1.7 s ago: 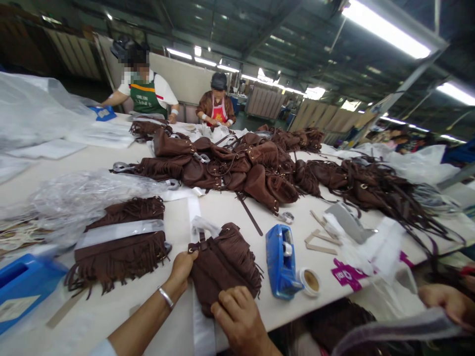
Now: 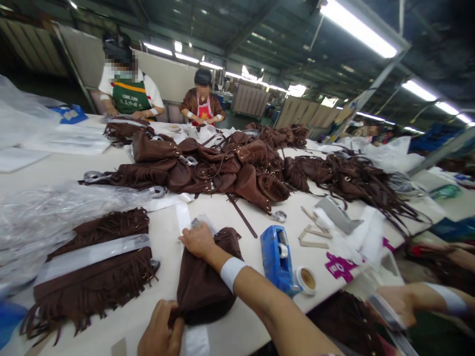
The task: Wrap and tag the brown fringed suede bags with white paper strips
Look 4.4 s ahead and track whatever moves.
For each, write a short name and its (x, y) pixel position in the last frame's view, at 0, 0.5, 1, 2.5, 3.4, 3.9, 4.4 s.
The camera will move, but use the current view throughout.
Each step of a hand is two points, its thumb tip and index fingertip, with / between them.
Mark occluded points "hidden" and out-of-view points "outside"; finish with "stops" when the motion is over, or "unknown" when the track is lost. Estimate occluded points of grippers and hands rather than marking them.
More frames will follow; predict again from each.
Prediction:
brown fringed suede bag: (207, 279) (215, 278) (220, 268) (228, 269) (213, 277) (213, 285) (210, 273)
left hand: (178, 314)/(182, 305) (186, 316)/(197, 288) (219, 286)/(235, 270) (228, 227)/(222, 233) (221, 320)/(216, 288) (211, 307)/(217, 289) (185, 257)/(185, 262)
right hand: (180, 240)/(188, 235) (224, 306)/(211, 296) (214, 334)/(211, 314) (256, 286)/(252, 278) (243, 295)/(230, 278) (209, 252)/(210, 234) (212, 248)/(212, 240)

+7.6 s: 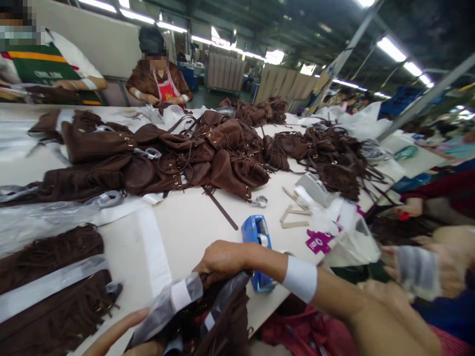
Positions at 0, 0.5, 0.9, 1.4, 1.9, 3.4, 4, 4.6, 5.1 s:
brown fringed suede bag: (204, 316) (207, 305) (188, 301) (189, 305) (193, 313) (187, 308) (187, 305) (182, 312) (182, 313)
right hand: (203, 291)/(198, 287) (211, 288)/(198, 274) (227, 325)/(232, 312) (222, 297)/(217, 297) (210, 321)/(211, 313) (213, 285)/(209, 275) (226, 273)/(230, 258) (231, 269)/(232, 274) (236, 266)/(239, 270)

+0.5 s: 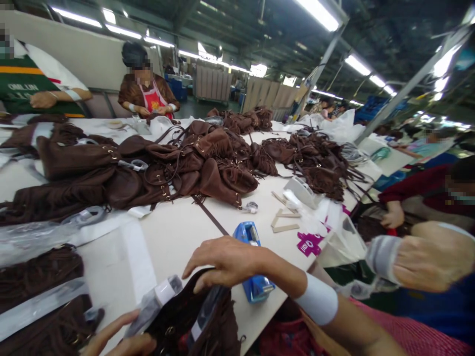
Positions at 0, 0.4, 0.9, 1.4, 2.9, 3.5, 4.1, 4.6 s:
brown fringed suede bag: (191, 322) (172, 320) (173, 325) (178, 334) (171, 329) (171, 325) (165, 333) (165, 335)
right hand: (196, 303)/(182, 289) (214, 341)/(219, 326) (208, 312)/(204, 311) (196, 339)/(197, 331) (198, 300)/(194, 290) (211, 285)/(216, 269) (216, 280)/(218, 285) (221, 276)/(225, 280)

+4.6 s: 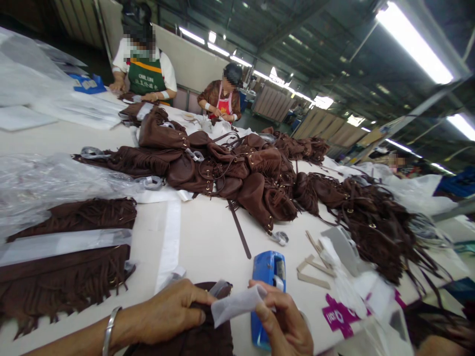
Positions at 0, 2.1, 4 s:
brown fringed suede bag: (193, 330) (170, 336) (151, 268)
right hand: (261, 305)/(260, 310) (203, 305)/(211, 300) (102, 219)/(110, 195)

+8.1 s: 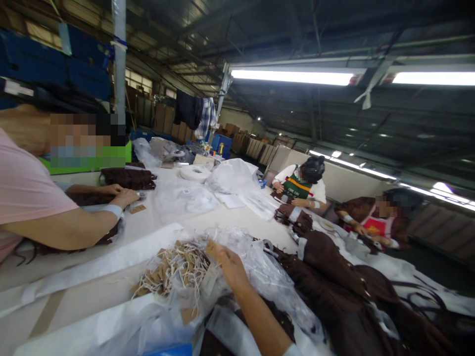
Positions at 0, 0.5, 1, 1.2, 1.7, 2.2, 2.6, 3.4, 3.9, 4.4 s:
brown paper hang tag with string: (213, 250) (243, 280) outside hidden hidden outside outside hidden hidden hidden
right hand: (218, 246)/(209, 250) (244, 290)/(235, 287) outside unknown

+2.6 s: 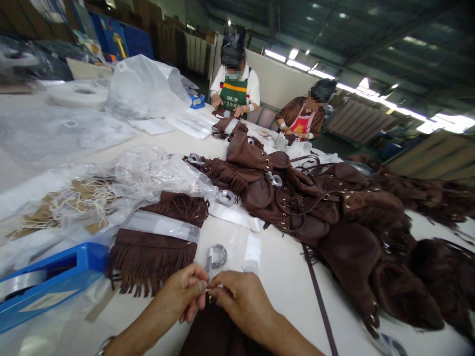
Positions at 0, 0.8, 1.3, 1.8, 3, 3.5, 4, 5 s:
brown fringed suede bag: (215, 336) (209, 316) (209, 312) (207, 310) (207, 315) (204, 314) (199, 307) (198, 313)
brown paper hang tag with string: (209, 290) hidden hidden hidden hidden hidden (233, 268) (226, 275)
left hand: (209, 278)/(204, 285) (205, 279)/(203, 282) (204, 275)/(206, 277) (201, 281)/(204, 279) (199, 281)/(203, 282) unknown
right hand: (218, 290)/(212, 294) (215, 286)/(210, 288) (216, 288)/(213, 287) (216, 292)/(212, 289) (213, 295)/(210, 293) (213, 294)/(210, 294) (207, 291)/(194, 283) (201, 296)/(196, 292)

